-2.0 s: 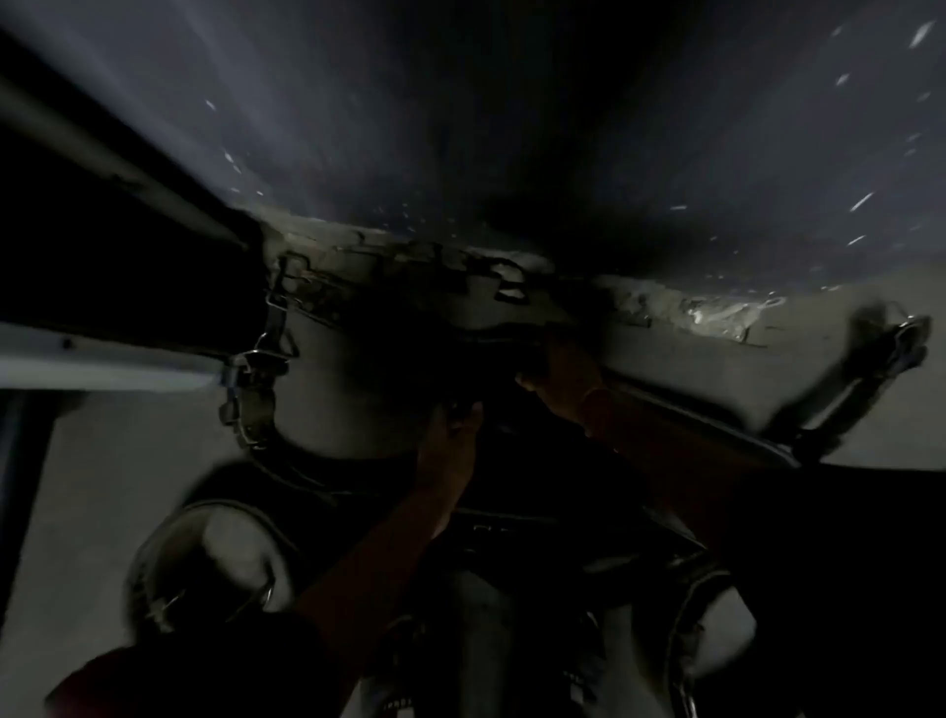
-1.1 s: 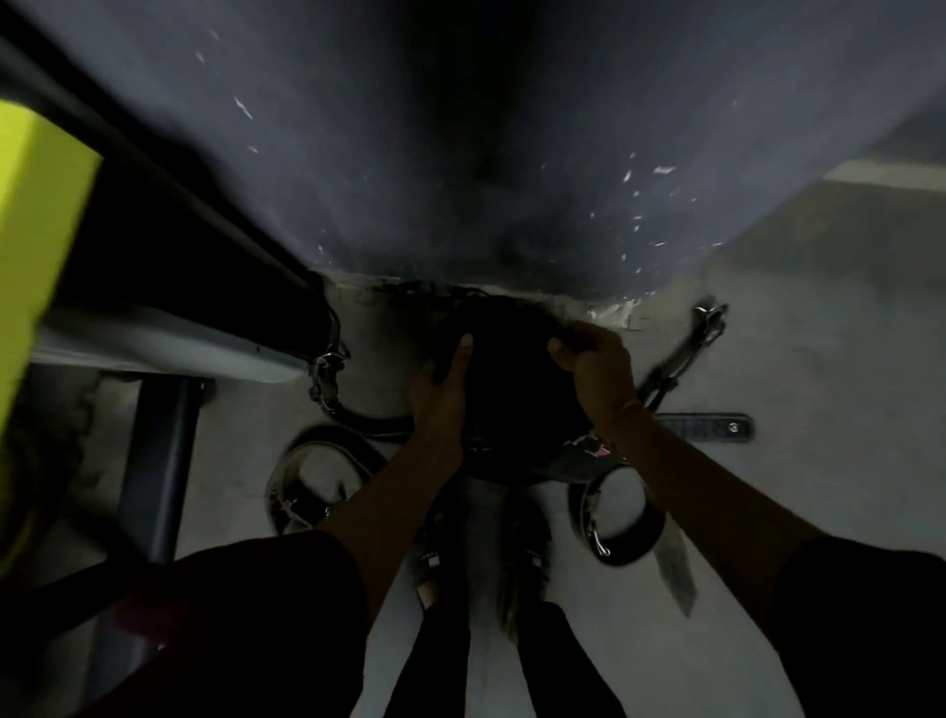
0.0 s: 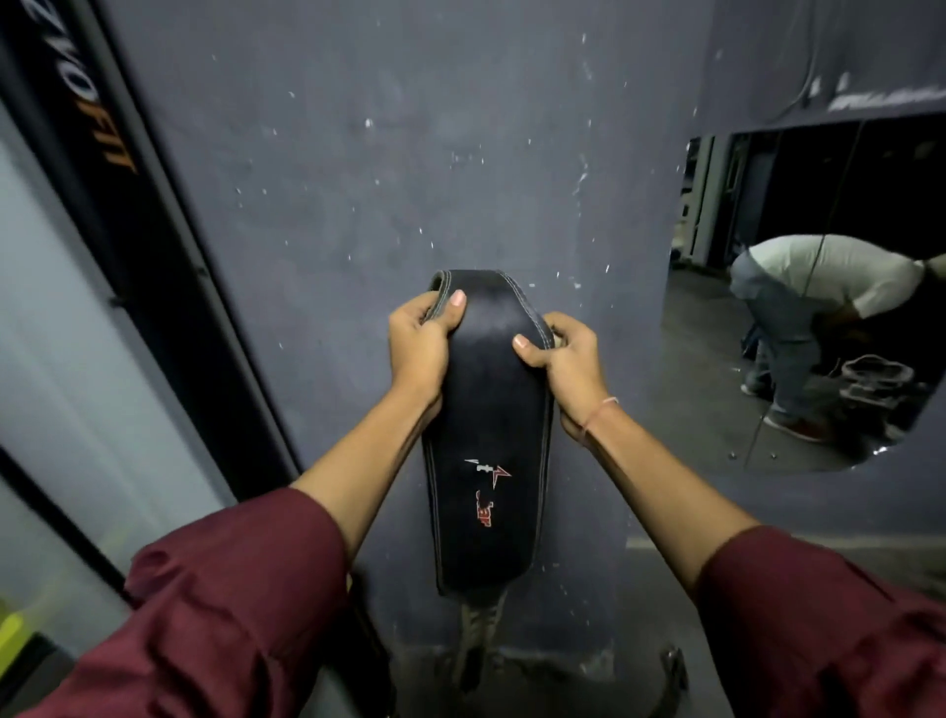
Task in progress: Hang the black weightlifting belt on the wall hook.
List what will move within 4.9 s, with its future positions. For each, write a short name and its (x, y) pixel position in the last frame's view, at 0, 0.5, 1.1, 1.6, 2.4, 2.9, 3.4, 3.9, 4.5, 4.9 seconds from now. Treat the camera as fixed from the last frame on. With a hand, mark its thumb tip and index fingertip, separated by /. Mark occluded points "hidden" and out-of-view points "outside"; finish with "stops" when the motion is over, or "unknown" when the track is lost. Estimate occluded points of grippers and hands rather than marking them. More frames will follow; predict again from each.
black leather weightlifting belt with red logo: (488, 422) (433, 348) (437, 350) (446, 341) (412, 199) (431, 240) (413, 267) (419, 255) (450, 329) (431, 363)
left hand: (464, 299)/(471, 310) (365, 161)/(359, 194) (389, 177)/(384, 179) (407, 224)/(408, 227) (389, 292)/(383, 277) (390, 272)/(395, 276) (369, 281)/(380, 305) (373, 236)/(401, 248) (400, 235)/(387, 252) (407, 262)/(410, 255)
right hand: (511, 346)/(520, 346) (456, 321)/(463, 306) (447, 173)/(456, 174) (465, 356)/(481, 332) (425, 229)/(441, 201) (439, 382)/(477, 321) (419, 296)/(431, 271) (435, 334)/(462, 253) (454, 306)/(489, 279) (442, 389)/(483, 334)

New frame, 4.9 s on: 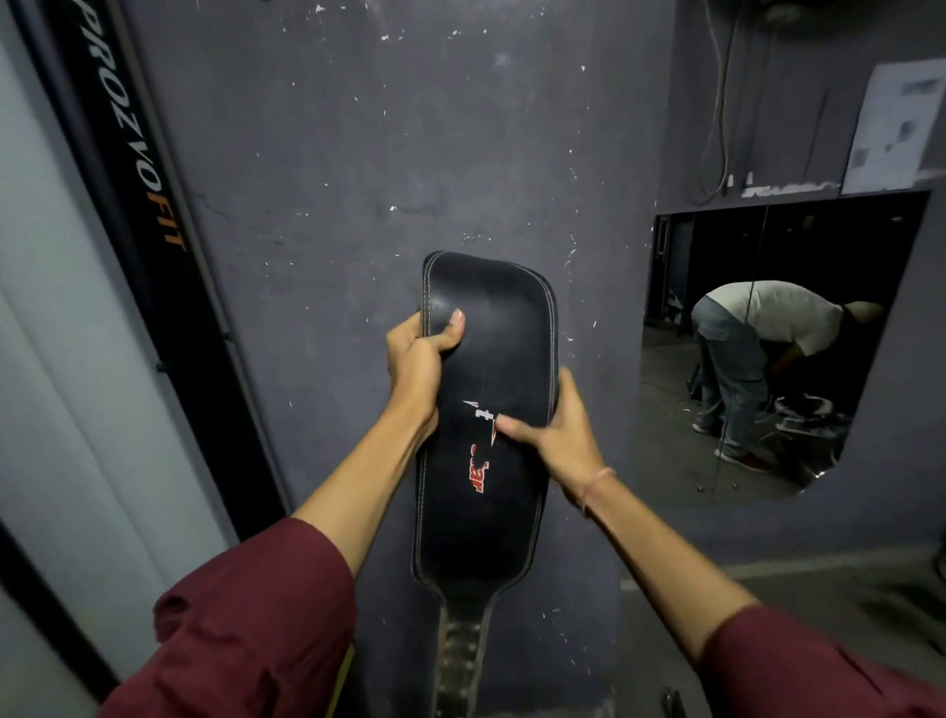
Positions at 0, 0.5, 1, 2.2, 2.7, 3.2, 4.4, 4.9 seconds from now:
black leather weightlifting belt with red logo: (485, 407) (491, 421) (520, 454) (513, 564) (502, 601) (517, 563) (484, 617) (446, 529)
left hand: (466, 323)/(467, 318) (477, 403)/(450, 372) (455, 296)/(469, 299) (465, 239)/(482, 242) (466, 251)/(486, 251) (516, 412)/(504, 402) (431, 227)/(453, 259) (394, 195)/(419, 226)
right hand: (495, 429)/(523, 381) (484, 334)/(498, 311) (514, 370)/(520, 329) (498, 295)/(500, 303) (500, 290)/(500, 287) (512, 268)/(510, 277) (516, 256)/(505, 289) (486, 186)/(468, 212)

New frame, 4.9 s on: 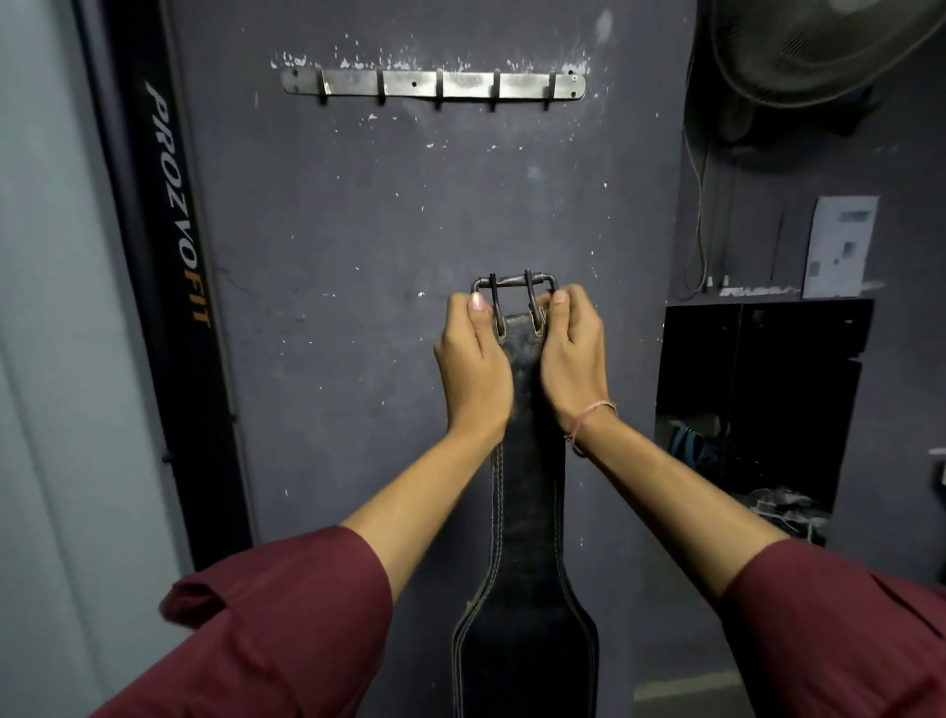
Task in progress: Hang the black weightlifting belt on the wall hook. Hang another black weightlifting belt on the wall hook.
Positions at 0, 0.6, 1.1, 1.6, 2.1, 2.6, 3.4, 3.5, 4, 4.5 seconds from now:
black leather weightlifting belt with red logo: (525, 674) (554, 367) (567, 292) (557, 309) (551, 403) stops
left hand: (471, 296)/(491, 326) (515, 136)/(526, 163) (511, 72)/(515, 95) (523, 96)/(522, 118) (518, 234)/(516, 235) (480, 450)/(485, 458) outside outside outside outside
right hand: (562, 293)/(543, 316) (583, 142)/(568, 164) (580, 75)/(576, 99) (578, 107)/(569, 134) (552, 251)/(568, 227) (520, 461)/(521, 448) outside outside outside outside

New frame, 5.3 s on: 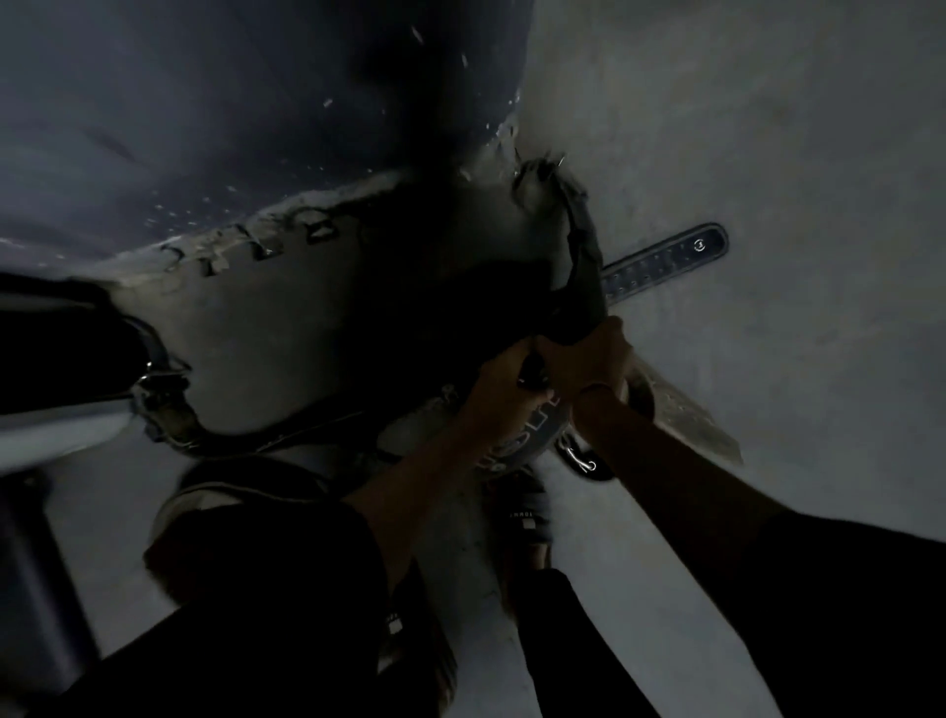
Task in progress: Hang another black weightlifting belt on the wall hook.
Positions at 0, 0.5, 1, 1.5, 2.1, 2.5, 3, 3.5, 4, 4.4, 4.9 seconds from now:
black USI Universal weightlifting belt: (525, 422) (443, 616) hidden hidden hidden hidden hidden hidden hidden hidden hidden
left hand: (546, 391)/(540, 352) (419, 609)/(448, 428) unknown
right hand: (534, 334)/(593, 326) (537, 322)/(658, 350) unknown

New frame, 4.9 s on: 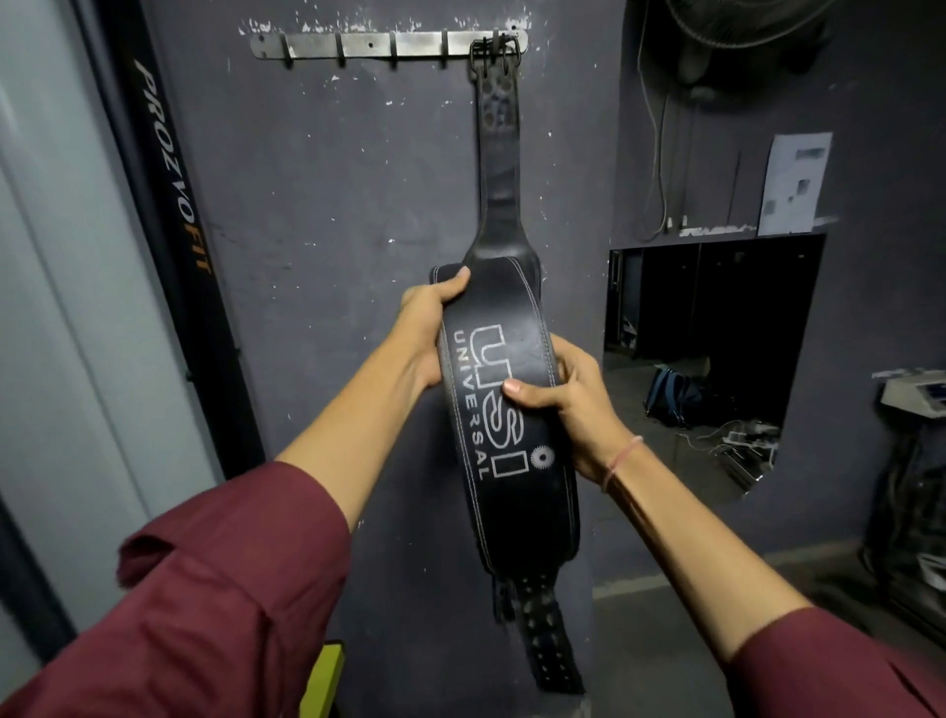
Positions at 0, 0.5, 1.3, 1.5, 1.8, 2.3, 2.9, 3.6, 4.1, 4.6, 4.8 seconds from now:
black USI Universal weightlifting belt: (503, 400) (503, 462) (556, 567) (553, 602) (523, 629) (508, 595) (528, 625) (563, 629) (545, 650) (525, 649) (514, 640)
left hand: (477, 277)/(489, 295) (499, 331)/(492, 311) (513, 349)/(515, 329) (495, 320)/(532, 332) (464, 304)/(476, 319) (465, 295)/(468, 320) (499, 316)/(501, 326) (492, 279)/(515, 297) (491, 259)/(499, 288) (482, 284)/(488, 317) (479, 279)/(483, 300)
right hand: (501, 392)/(502, 354) (509, 444)/(522, 408) (525, 349)/(521, 348) (523, 369)/(527, 360) (511, 463)/(511, 442) (496, 377)/(498, 376) (516, 279)/(511, 291) (557, 309)/(551, 310) (529, 327)/(528, 331) (517, 424)/(521, 388) (502, 380)/(535, 315)

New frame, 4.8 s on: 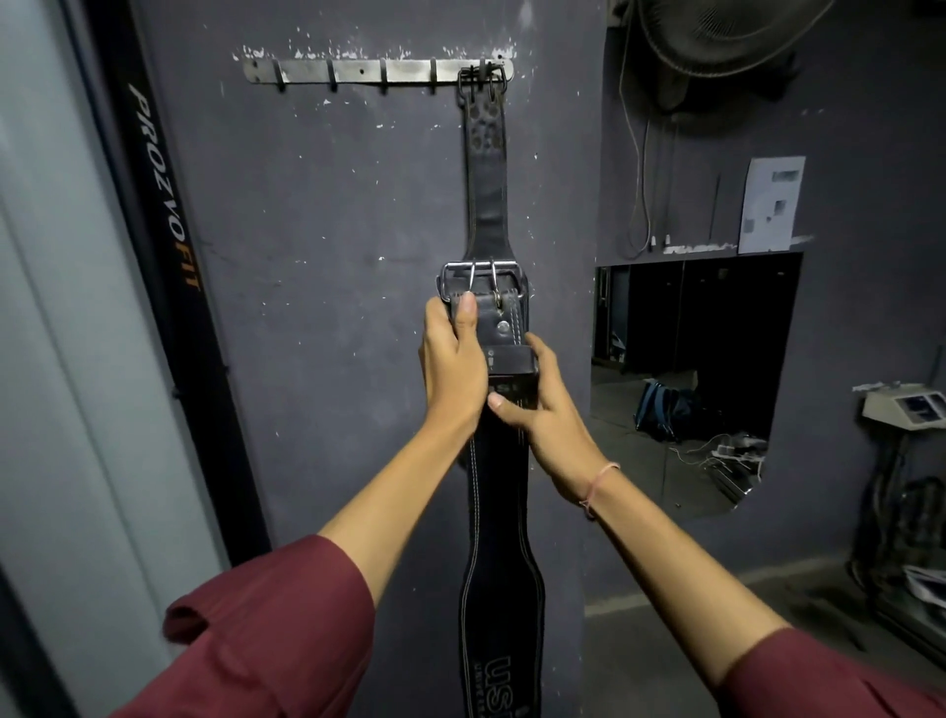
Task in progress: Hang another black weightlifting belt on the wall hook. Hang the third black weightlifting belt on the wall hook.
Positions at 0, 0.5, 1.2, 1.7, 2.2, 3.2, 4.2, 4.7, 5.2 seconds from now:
black USI Universal weightlifting belt: (503, 659) (470, 636) (413, 619) (438, 440) (470, 308) (450, 336) (438, 406) (438, 406) hidden
left hand: (467, 299)/(471, 319) (445, 312)/(418, 290) (372, 302)/(391, 324) (382, 199)/(396, 231) (407, 84)/(423, 112) (409, 156)/(416, 176) (397, 559)/(404, 568) outside outside
right hand: (490, 397)/(522, 333) (486, 318)/(491, 292) (439, 312)/(420, 307) (446, 215)/(434, 230) (458, 96)/(452, 116) (457, 144)/(458, 131) (420, 561)/(424, 543) outside outside

